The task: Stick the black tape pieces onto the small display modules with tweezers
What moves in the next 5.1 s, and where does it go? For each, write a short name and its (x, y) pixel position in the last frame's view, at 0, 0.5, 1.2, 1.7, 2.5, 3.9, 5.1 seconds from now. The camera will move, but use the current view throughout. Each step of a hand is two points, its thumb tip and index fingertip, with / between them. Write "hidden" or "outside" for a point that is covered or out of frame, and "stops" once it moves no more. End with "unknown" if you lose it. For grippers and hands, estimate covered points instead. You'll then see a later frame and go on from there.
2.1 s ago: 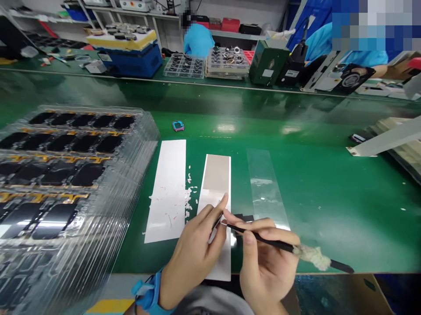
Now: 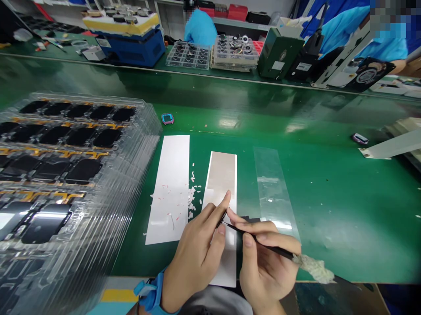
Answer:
black tweezers with wrapped grip: (288, 255) (294, 252) (265, 225) (265, 215) (265, 198) (209, 210) (217, 207)
small display module: (221, 220) (222, 221) (221, 230) (218, 180) (214, 117) stops
small display module: hidden hidden hidden hidden outside (162, 210) (181, 219)
left hand: (222, 222)/(232, 191) (223, 222)/(233, 191) (219, 222)/(228, 214) outside (119, 302)/(138, 293) (169, 203)/(171, 205) (185, 214)/(185, 220)
right hand: (248, 234)/(262, 243) (254, 234)/(269, 243) (241, 235)/(235, 234) unknown

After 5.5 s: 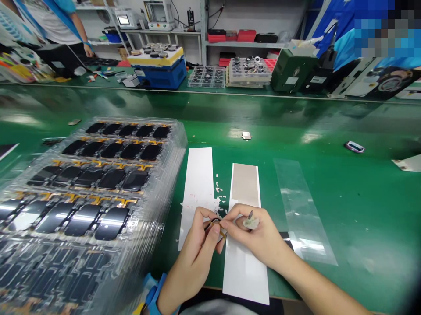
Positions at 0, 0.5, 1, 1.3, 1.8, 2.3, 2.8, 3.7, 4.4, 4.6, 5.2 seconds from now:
black tweezers with wrapped grip: (245, 222) (269, 193) (293, 212) (281, 201) (307, 244) (307, 256) (307, 255) (321, 268) (337, 270) (336, 269) (340, 266)
small display module: (214, 227) (216, 227) (249, 245) (248, 244) (237, 229) (243, 229) (243, 228) (237, 230) (271, 259) stops
small beige sticker: hidden hidden hidden (246, 212) (247, 225) (246, 223) (246, 222) hidden hidden hidden hidden
left hand: (215, 221)/(216, 228) (222, 224)/(219, 226) (247, 247)/(256, 241) (247, 246)/(254, 247) (237, 218)/(237, 222) (238, 217)/(240, 220) (240, 217)/(242, 221) (243, 217)/(233, 222) (276, 261)/(277, 269) stops
right hand: (220, 222)/(225, 230) (259, 195)/(248, 211) (270, 212)/(276, 210) (262, 205)/(268, 205) (278, 230)/(287, 233) (274, 236)/(288, 245) (275, 235)/(288, 244) (297, 246)/(312, 255) (302, 265)/(307, 264) (302, 266)/(306, 264) (308, 262)/(315, 264)

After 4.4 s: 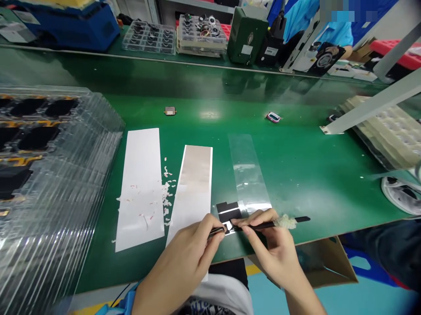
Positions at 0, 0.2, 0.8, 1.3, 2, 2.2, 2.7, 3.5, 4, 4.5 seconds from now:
black tweezers with wrapped grip: (270, 224) (269, 224) (272, 220) (296, 248) (273, 256) (268, 249) (263, 243) (261, 239) (259, 241) (265, 237)
small display module: (218, 231) (219, 232) (218, 231) (215, 229) (197, 223) (195, 220) (193, 215) stops
small black tape piece: hidden hidden (233, 227) (226, 233) (204, 226) (204, 219) (204, 214) stops
left hand: (221, 231)/(223, 238) (220, 233)/(223, 237) (218, 233)/(224, 238) (218, 228)/(233, 217) (207, 220)/(219, 195) (208, 220)/(216, 188) (203, 217)/(213, 187) stops
right hand: (246, 228)/(248, 226) (245, 228)/(247, 226) (250, 224)/(254, 224) (265, 236)/(276, 243) (236, 234)/(249, 246) (233, 228)/(246, 239) (231, 224)/(242, 233) (230, 222)/(241, 229) (229, 223)/(240, 232) (235, 222)/(246, 230)

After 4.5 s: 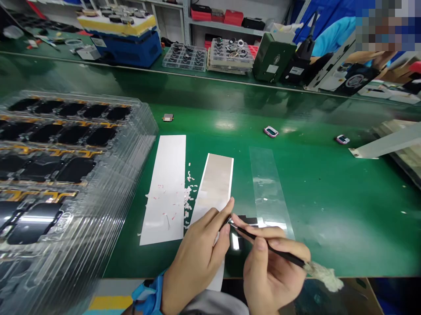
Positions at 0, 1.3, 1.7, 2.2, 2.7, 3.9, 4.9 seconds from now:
black tweezers with wrapped grip: (293, 259) (294, 235) (241, 118) (245, 124) (276, 192) (203, 240) (212, 198)
small display module: (226, 221) (221, 226) (217, 115) (202, 117) stops
small display module: hidden hidden hidden hidden hidden (176, 217) (146, 225)
left hand: (227, 225)/(236, 196) (220, 221)/(226, 190) (162, 261)/(161, 220) outside outside (192, 214)/(197, 218) (164, 208)/(163, 213)
right hand: (259, 237)/(273, 247) (260, 224)/(252, 221) (230, 126)/(233, 134) (236, 131)/(246, 134) (243, 183)/(238, 197) (202, 211)/(196, 214) (196, 204)/(193, 209)

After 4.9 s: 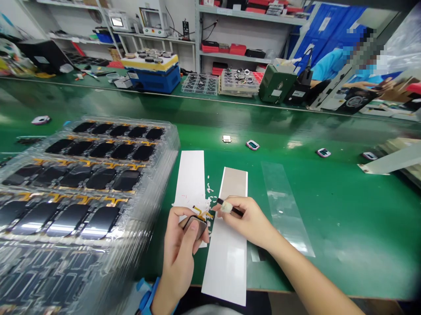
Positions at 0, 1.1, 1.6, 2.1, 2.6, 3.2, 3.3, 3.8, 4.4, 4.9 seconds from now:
black tweezers with wrapped grip: (234, 209) (239, 216) (237, 216) (263, 208) (265, 208) (261, 208) (261, 207) (266, 211) (263, 211) (287, 219)
small display module: (195, 227) (207, 225) (207, 226) (233, 241) (236, 241) (237, 242) (237, 241) (239, 240) (229, 215) (224, 212)
small beige sticker: hidden hidden hidden hidden (227, 212) (227, 212) (227, 212) (229, 211) (231, 216) (243, 219)
left hand: (197, 215)/(193, 221) (209, 222)/(210, 227) (213, 223)/(210, 224) (229, 243)/(238, 240) (229, 241)/(238, 238) (227, 242)/(237, 238) (227, 242)/(238, 236) (232, 241)/(241, 233) (226, 217)/(230, 217) (223, 208)/(223, 212)
right hand: (219, 214)/(217, 219) (216, 219)/(222, 231) (217, 216)/(221, 228) (247, 207)/(250, 209) (249, 203)/(253, 206) (246, 204)/(251, 206) (245, 205)/(250, 208) (247, 209)/(255, 209) (247, 210)/(254, 211) (267, 214)/(274, 217)

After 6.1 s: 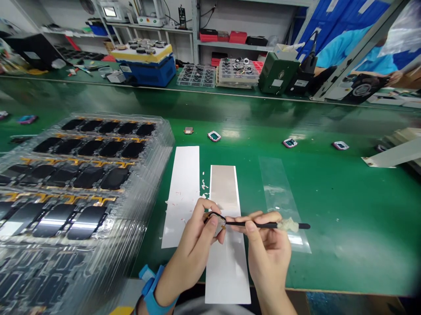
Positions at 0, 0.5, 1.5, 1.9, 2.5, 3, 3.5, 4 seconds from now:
black tweezers with wrapped grip: (267, 225) (289, 227) (302, 246) (311, 245) (315, 265) (297, 254) (295, 251) (294, 251)
small display module: (216, 223) (213, 223) (247, 244) (245, 244) (230, 228) (229, 221) stops
small black tape piece: hidden hidden (264, 244) (271, 241) (240, 231) (232, 221) stops
left hand: (216, 212)/(219, 218) (218, 215)/(214, 218) (249, 244)/(250, 252) (248, 244)/(247, 252) (237, 229)/(247, 209) (230, 226)/(241, 197) (228, 224)/(238, 195) (227, 223)/(238, 195)
right hand: (247, 220)/(253, 223) (268, 217)/(274, 220) (276, 244)/(278, 243) (286, 241)/(292, 242) (272, 244)/(289, 252) (260, 234)/(276, 242) (259, 234)/(274, 242) (258, 234)/(272, 239)

